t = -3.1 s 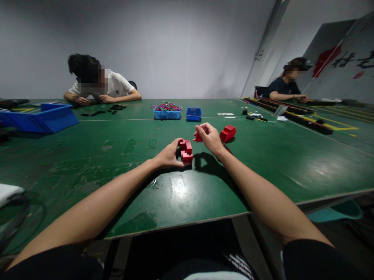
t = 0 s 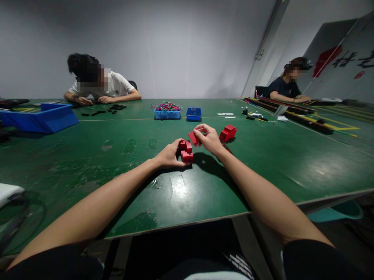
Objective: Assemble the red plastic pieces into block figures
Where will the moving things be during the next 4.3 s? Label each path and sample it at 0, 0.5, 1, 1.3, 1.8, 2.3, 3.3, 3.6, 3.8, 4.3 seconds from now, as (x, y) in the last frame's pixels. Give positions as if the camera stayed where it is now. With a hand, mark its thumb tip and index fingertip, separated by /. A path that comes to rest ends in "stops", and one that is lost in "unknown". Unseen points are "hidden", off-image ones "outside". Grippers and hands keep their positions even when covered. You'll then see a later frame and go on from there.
small red plastic piece: (194, 138) (191, 141) (187, 143) (186, 145) stops
right hand: (193, 130)/(195, 131) (189, 137)/(190, 133) (183, 146)/(186, 134) (181, 151)/(183, 136) (181, 151)/(181, 137) (182, 147)/(181, 135) (181, 148)/(179, 140) stops

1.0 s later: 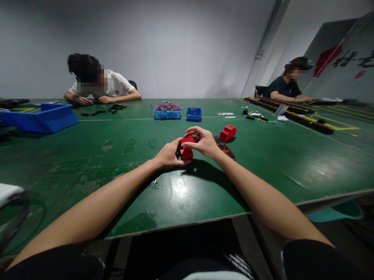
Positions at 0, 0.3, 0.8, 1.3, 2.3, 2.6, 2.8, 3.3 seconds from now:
right hand: (183, 146)/(186, 134) (181, 151)/(184, 136) (181, 151)/(181, 137) (182, 147)/(181, 135) (182, 148)/(180, 140) stops

